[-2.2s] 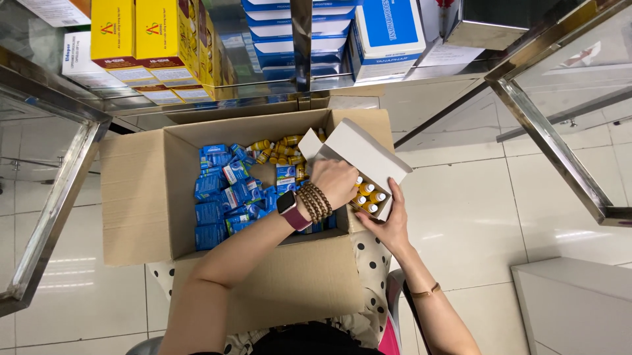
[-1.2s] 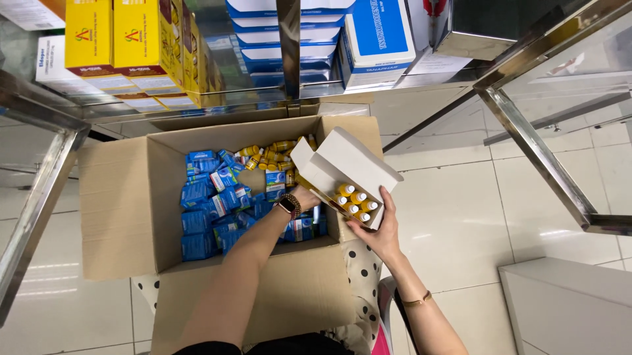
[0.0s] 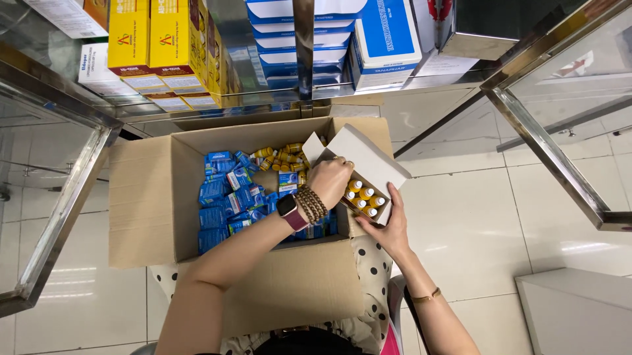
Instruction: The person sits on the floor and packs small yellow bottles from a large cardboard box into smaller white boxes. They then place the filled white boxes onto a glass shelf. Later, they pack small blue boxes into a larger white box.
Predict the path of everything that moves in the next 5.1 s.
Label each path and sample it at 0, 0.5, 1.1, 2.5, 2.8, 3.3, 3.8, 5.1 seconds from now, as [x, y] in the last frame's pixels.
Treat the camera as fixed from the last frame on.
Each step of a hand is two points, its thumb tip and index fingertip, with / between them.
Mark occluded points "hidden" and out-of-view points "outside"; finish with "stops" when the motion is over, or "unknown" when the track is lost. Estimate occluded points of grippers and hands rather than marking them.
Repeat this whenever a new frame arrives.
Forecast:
small yellow bottle with white cap: [332, 188] [346, 178] [349, 182] stops
small yellow bottle with white cap: hidden hidden hidden hidden hidden hidden [300, 171] [338, 174]
left hand: [341, 174]/[346, 171] [270, 134]/[270, 136] [298, 169]/[297, 167] [330, 160]/[323, 165] [293, 158]/[291, 165] [304, 178]/[300, 164] [305, 180]/[297, 163] [293, 171]/[287, 170]

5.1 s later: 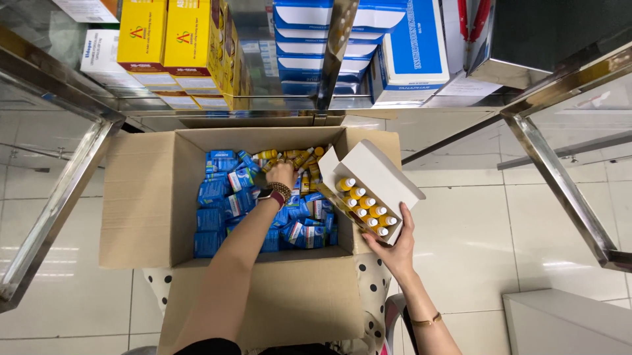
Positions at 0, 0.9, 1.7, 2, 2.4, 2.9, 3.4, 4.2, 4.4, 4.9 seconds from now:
small yellow bottle with white cap: hidden hidden hidden hidden hidden hidden [296, 182] [326, 177] [335, 175] [336, 177]
left hand: [296, 172]/[289, 170] [311, 163]/[307, 152] [348, 198]/[346, 188] [349, 194]/[347, 183] [326, 163]/[322, 164] [315, 188]/[306, 182] [301, 183]/[298, 182] [332, 174]/[337, 174] [331, 152]/[325, 155] [271, 171]/[270, 155]

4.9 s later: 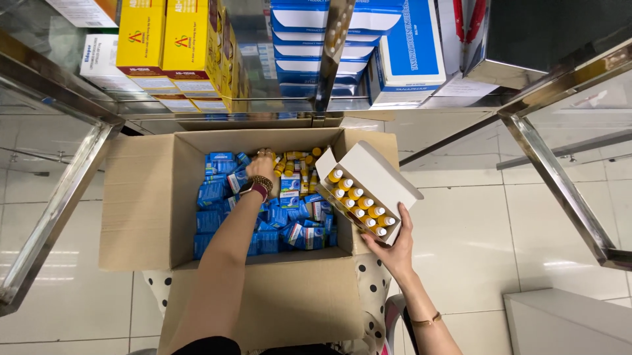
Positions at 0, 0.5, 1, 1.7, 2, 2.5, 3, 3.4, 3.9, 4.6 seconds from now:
small yellow bottle with white cap: hidden hidden [258, 153] [284, 164] [298, 170] [325, 181] hidden hidden hidden hidden
left hand: [271, 172]/[270, 156] [266, 163]/[267, 163] [249, 152]/[253, 157] [336, 183]/[343, 164] [325, 191]/[345, 170] [307, 154]/[319, 144] [343, 184]/[330, 158] [343, 181]/[336, 161] [323, 180]/[340, 159] [338, 191]/[340, 161]
right hand: [364, 236]/[403, 205] [365, 236]/[403, 204] [365, 233]/[403, 201] [365, 233]/[402, 201] [365, 234]/[402, 201] [366, 232]/[428, 207] [431, 225]/[418, 190] [386, 222]/[402, 194] [387, 239]/[388, 213] [383, 224]/[383, 208]

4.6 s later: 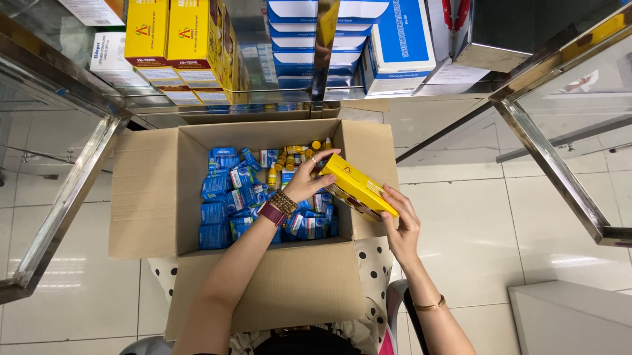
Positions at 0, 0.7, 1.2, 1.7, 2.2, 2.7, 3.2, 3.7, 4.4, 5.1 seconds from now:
yellow carton with white interior: [358, 188] [357, 189] [356, 187] [354, 189] [348, 196] [127, 38] outside stops
yellow carton with white interior: hidden hidden hidden hidden hidden hidden outside outside [372, 187] [371, 186]
left hand: [337, 178]/[338, 150] [333, 181]/[336, 151] [332, 180]/[335, 150] [327, 176]/[333, 152] [321, 208]/[328, 180] [162, 104]/[105, 79] [165, 29]/outside outside [330, 195]/[327, 149] [328, 196]/[335, 163]
right hand: [381, 210]/[382, 194] [382, 221]/[381, 196] [377, 219]/[376, 199] [367, 222]/[371, 202] [379, 216]/[390, 187] [383, 208]/[387, 188] [380, 207]/[381, 191] [378, 208]/[379, 191] [368, 232]/[366, 225] [369, 224]/[400, 179]

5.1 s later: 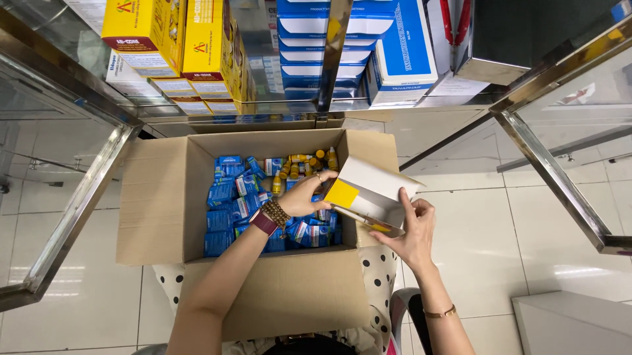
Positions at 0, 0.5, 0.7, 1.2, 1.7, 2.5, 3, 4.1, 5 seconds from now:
small yellow bottle with white cap: hidden hidden hidden hidden hidden hidden hidden [332, 175] [393, 212]
left hand: [331, 208]/[338, 175] [355, 210]/[339, 168] [330, 173]/[332, 178] [331, 182]/[335, 163] [347, 209]/[343, 173] [281, 176]/[279, 172] [282, 184]/[279, 182] [331, 181]/[335, 165] [310, 151]/[311, 150]
right hand: [372, 236]/[403, 191] [370, 231]/[406, 192] [367, 235]/[411, 191] [372, 231]/[396, 199] [374, 232]/[397, 199] [375, 226]/[412, 192] stops

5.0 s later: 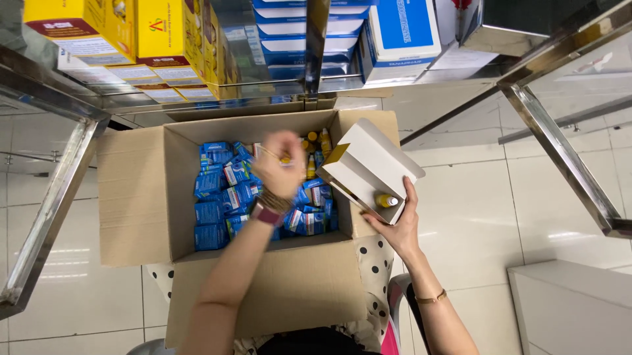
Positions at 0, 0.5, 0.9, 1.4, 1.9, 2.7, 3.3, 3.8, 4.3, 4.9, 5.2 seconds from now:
small yellow bottle with white cap: hidden hidden hidden [330, 181] [351, 195] [376, 213] stops
small yellow bottle with white cap: hidden hidden hidden hidden hidden hidden [285, 149] [369, 196] stops
left hand: [294, 139]/[295, 138] [293, 158]/[285, 148] [280, 173]/[268, 159] [341, 186]/[340, 170] [382, 210]/[376, 208] [278, 156]/[280, 156] [292, 160]/[277, 134] [368, 196]/[369, 178] [382, 195]/[376, 185] [309, 165]/[295, 159] [299, 162]/[287, 153]

